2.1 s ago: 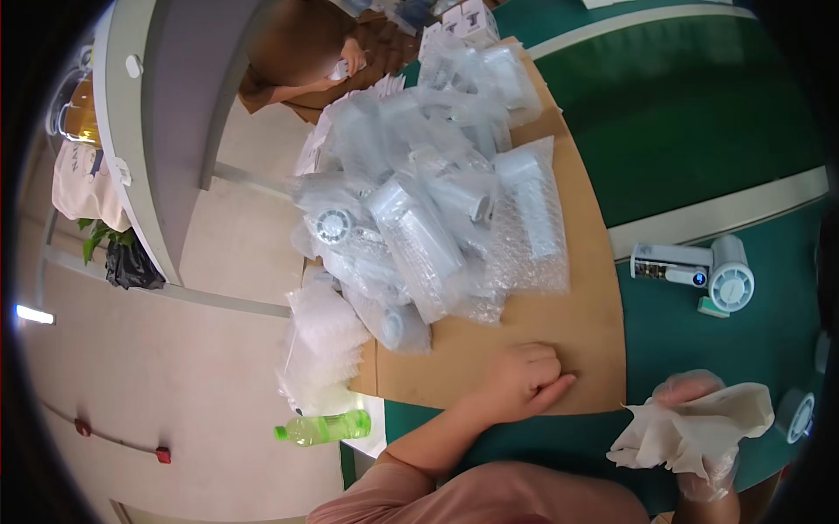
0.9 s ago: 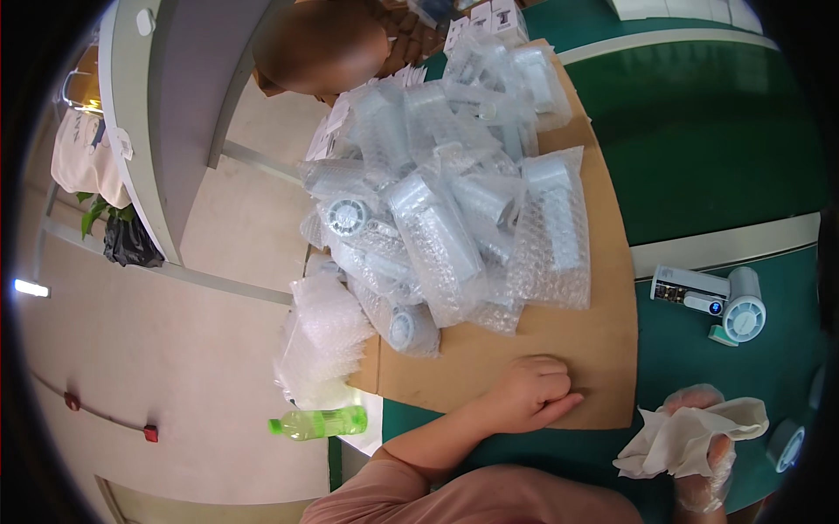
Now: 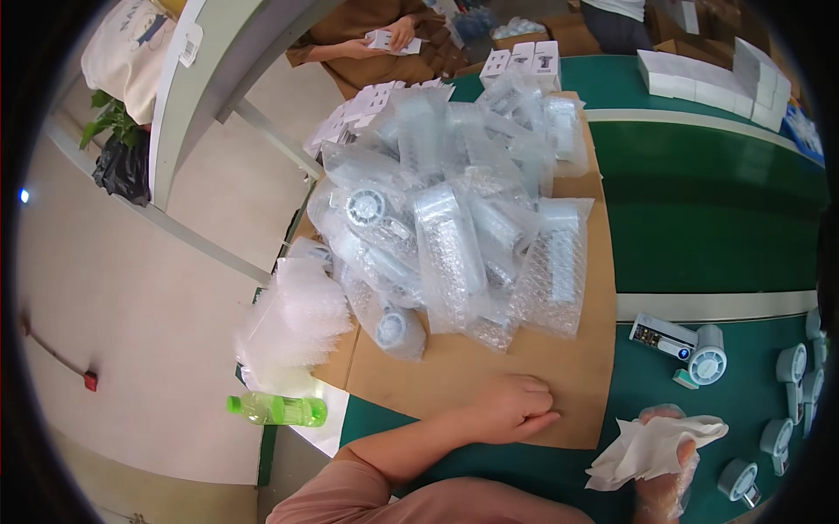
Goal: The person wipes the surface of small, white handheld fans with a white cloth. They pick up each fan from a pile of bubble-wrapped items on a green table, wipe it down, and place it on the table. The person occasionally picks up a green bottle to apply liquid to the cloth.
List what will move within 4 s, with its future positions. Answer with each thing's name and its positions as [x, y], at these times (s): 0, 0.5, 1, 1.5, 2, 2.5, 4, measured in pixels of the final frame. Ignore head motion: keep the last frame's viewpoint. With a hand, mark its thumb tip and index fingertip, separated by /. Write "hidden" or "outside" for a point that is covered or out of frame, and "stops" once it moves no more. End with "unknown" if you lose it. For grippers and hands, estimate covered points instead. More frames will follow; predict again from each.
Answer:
white cloth: [652, 449] [658, 429] [681, 430] [742, 501] hidden [740, 480] [570, 317]
white handheld fan: [741, 482] [741, 482] [741, 482] [747, 487] [753, 492] [605, 479] [494, 457]
left hand: [553, 416]/[526, 415] [563, 409]/[534, 408] [584, 488]/[617, 309] [655, 366]/[680, 328] [730, 494]/[754, 471] [582, 442]/[608, 442] [288, 393]/[263, 393]
right hand: [695, 445]/[661, 414] [701, 423]/[687, 384] [727, 425]/[714, 385] unknown

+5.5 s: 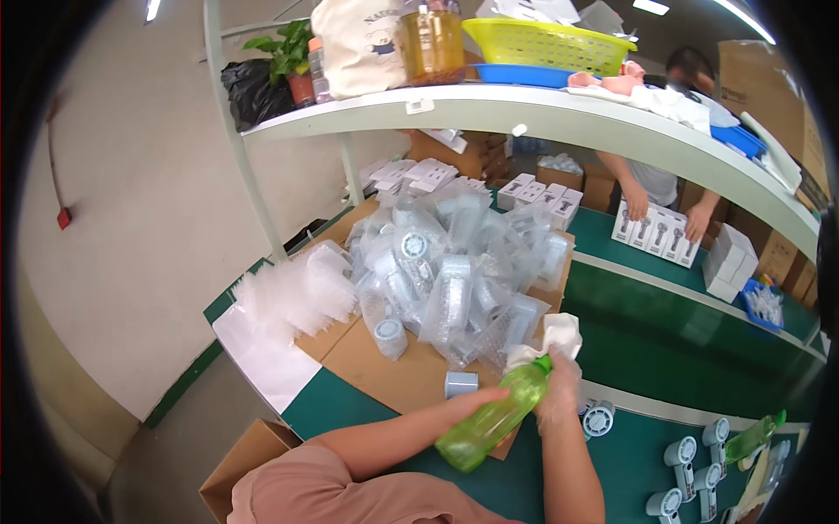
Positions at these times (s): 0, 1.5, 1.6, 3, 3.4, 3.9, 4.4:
white cloth: [553, 341] [563, 337] [519, 355] hidden [456, 391] [465, 382] [501, 376]
green plastic bottle: [493, 417] [260, 352] stops
white handheld fan: [461, 386] [469, 402] [458, 404] [434, 417] [442, 411] [450, 403] [481, 387]
left hand: [505, 394]/[517, 410] [440, 432]/[448, 409] [435, 428]/[439, 405] [518, 409]/[560, 347] [425, 414]/[419, 391] [443, 420]/[431, 400] [459, 407]/[456, 378]
right hand: [551, 346]/[539, 345] [537, 361]/[559, 339] [489, 384]/[498, 358] [455, 397]/[463, 373] [463, 385]/[477, 361] [465, 383]/[479, 362] [519, 355]/[500, 352]

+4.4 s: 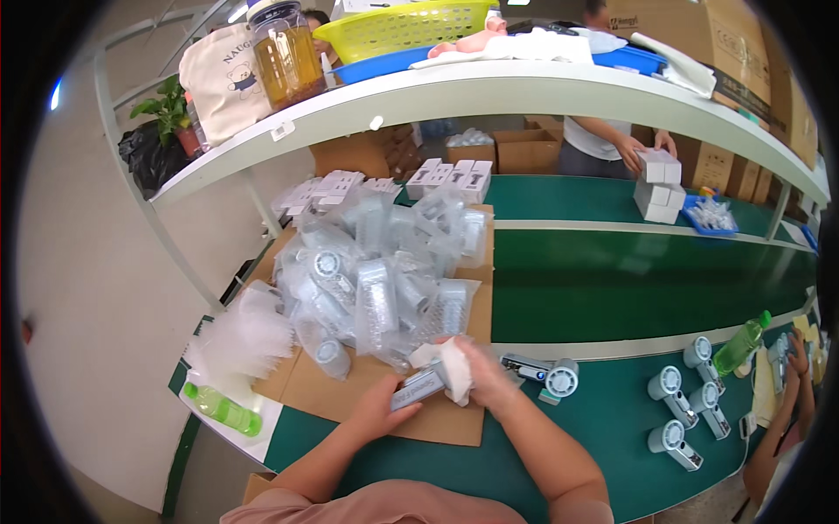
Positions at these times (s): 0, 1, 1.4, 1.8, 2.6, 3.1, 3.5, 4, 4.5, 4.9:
white cloth: [447, 365] [453, 375] [515, 373] [465, 411] [476, 406] [475, 415] [456, 444] [443, 443] [459, 429] [461, 433]
white handheld fan: [423, 384] [488, 329] [536, 319] [486, 365] [490, 358] [460, 372] [435, 407] [418, 411] [447, 378] [446, 372]
bubble wrap bag: hidden hidden hidden [265, 332] [311, 352] [374, 369] [371, 371] [354, 365] [427, 309] [436, 343]
left hand: [417, 407]/[404, 380] [406, 426]/[411, 407] [279, 360]/[280, 364] [272, 359]/[276, 362] [326, 374]/[328, 368] [407, 408]/[405, 405] [409, 404]/[415, 399] [402, 391]/[400, 391] [406, 387]/[407, 373] [432, 390]/[433, 383]
right hand: [457, 340]/[439, 342] [466, 362]/[473, 347] [521, 358]/[521, 343] [462, 405]/[473, 383] [477, 394]/[485, 376] [472, 401]/[483, 383] [458, 427]/[458, 411] [437, 425]/[438, 425] [468, 402]/[466, 398] [470, 394]/[458, 395]

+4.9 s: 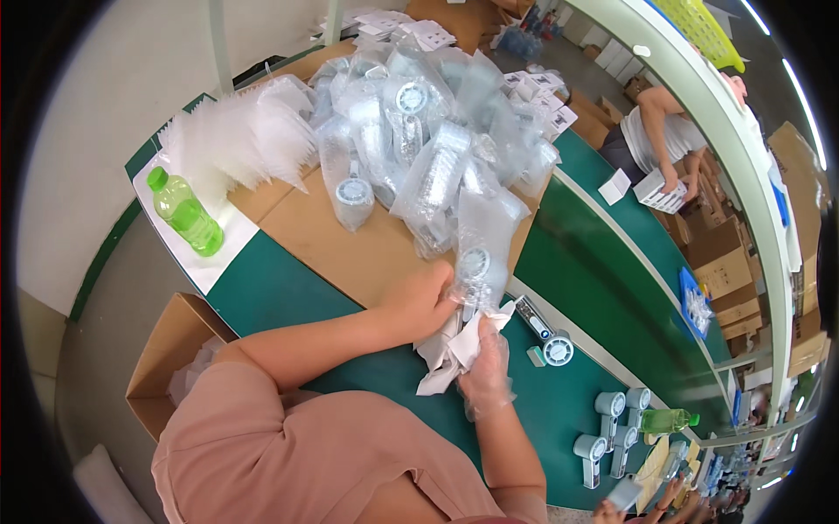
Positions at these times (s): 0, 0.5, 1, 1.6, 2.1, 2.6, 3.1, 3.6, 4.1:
white cloth: [454, 350] [475, 369] [534, 373] [647, 511] [567, 452] [554, 327] [475, 294] [429, 291] [450, 311]
white handheld fan: [472, 282] [475, 325] [465, 100] hidden hidden hidden hidden hidden hidden
white handheld fan: [590, 456] [590, 456] [590, 456] [590, 456] [595, 458] [529, 377] [423, 300] [402, 314] [443, 282]
bubble wrap bag: [482, 249] [467, 318] [478, 86] hidden hidden hidden hidden hidden hidden
left hand: [455, 294]/[456, 285] [467, 291]/[461, 291] [487, 17]/[488, 16] [399, 144]/[406, 140] [457, 321]/[460, 321] [485, 383]/[490, 384] [401, 324]/[397, 288] [400, 331]/[397, 290] [417, 321]/[410, 285]
right hand: [487, 317]/[468, 309] [474, 368]/[486, 353] [584, 355]/[568, 338] [647, 523]/[659, 502] [552, 458]/[584, 448] [586, 372]/[576, 344] [472, 310]/[499, 280] [445, 284]/[454, 275] [478, 301]/[469, 283]

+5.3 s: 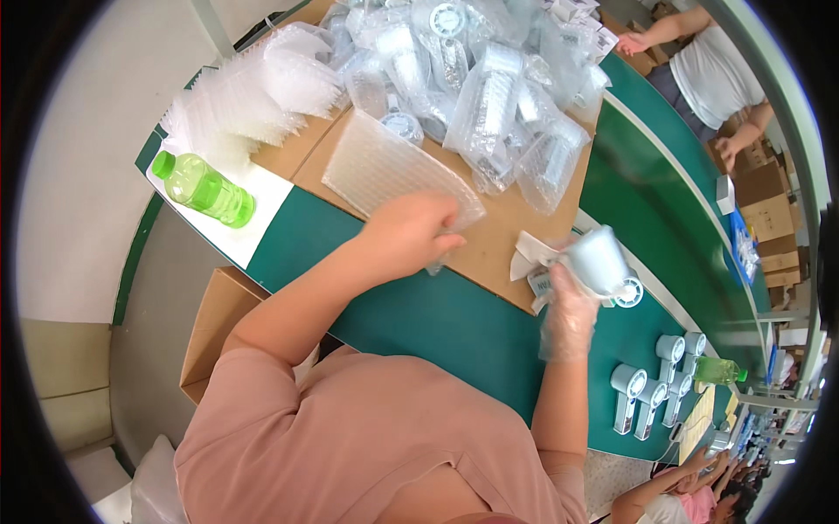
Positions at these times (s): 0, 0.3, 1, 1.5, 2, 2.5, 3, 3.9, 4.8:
white cloth: [537, 262] [535, 271] [472, 304] [474, 317] [531, 348] [562, 357] [583, 328] [589, 378] [497, 242]
white handheld fan: [590, 265] [543, 237] [464, 274] [511, 247] [546, 276] [502, 252] hidden hidden hidden
white handheld fan: hidden hidden hidden hidden hidden hidden [611, 422] hidden [476, 275]
bubble wrap bag: [393, 173] [393, 185] [388, 183] [532, 165] [530, 230] [494, 252] hidden hidden hidden
left hand: [444, 239]/[435, 228] [452, 239]/[445, 234] [460, 240]/[461, 231] [490, 230]/[496, 205] [529, 230]/[536, 224] [517, 170]/[508, 174] outside [451, 200]/[467, 191] [468, 296]/[462, 264]
right hand: [545, 266]/[563, 244] [518, 268]/[535, 247] [472, 280]/[472, 267] [529, 272]/[511, 257] [566, 299]/[549, 276] [568, 340]/[588, 317] [621, 320]/[603, 298] [578, 395]/[610, 377] [508, 249]/[537, 226]

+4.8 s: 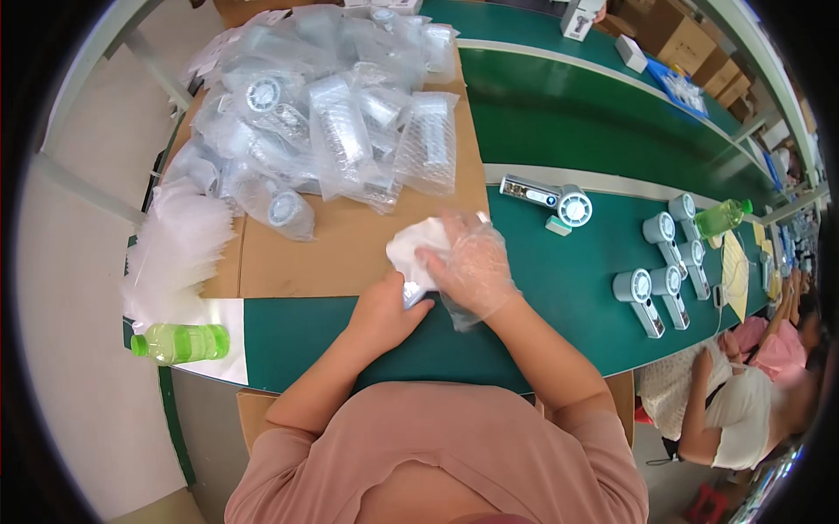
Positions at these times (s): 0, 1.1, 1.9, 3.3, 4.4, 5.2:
white cloth: [419, 246] [446, 265] [499, 275] [456, 328] [478, 292] [599, 270]
white handheld fan: [416, 287] [478, 200] [506, 199] [399, 241] [472, 234] [557, 216]
bubble wrap bag: hidden hidden [323, 246] [342, 213] [444, 222] [538, 211]
left hand: [428, 305]/[408, 280] [428, 307]/[438, 289] [382, 268]/[373, 272] [436, 277]/[436, 268] [430, 218]/[433, 225] [516, 157]/[511, 165]
right hand: [431, 246]/[446, 208] [427, 272]/[432, 246] [491, 271]/[492, 238] [441, 271]/[445, 269] [486, 288]/[483, 256] [630, 258]/[605, 231]

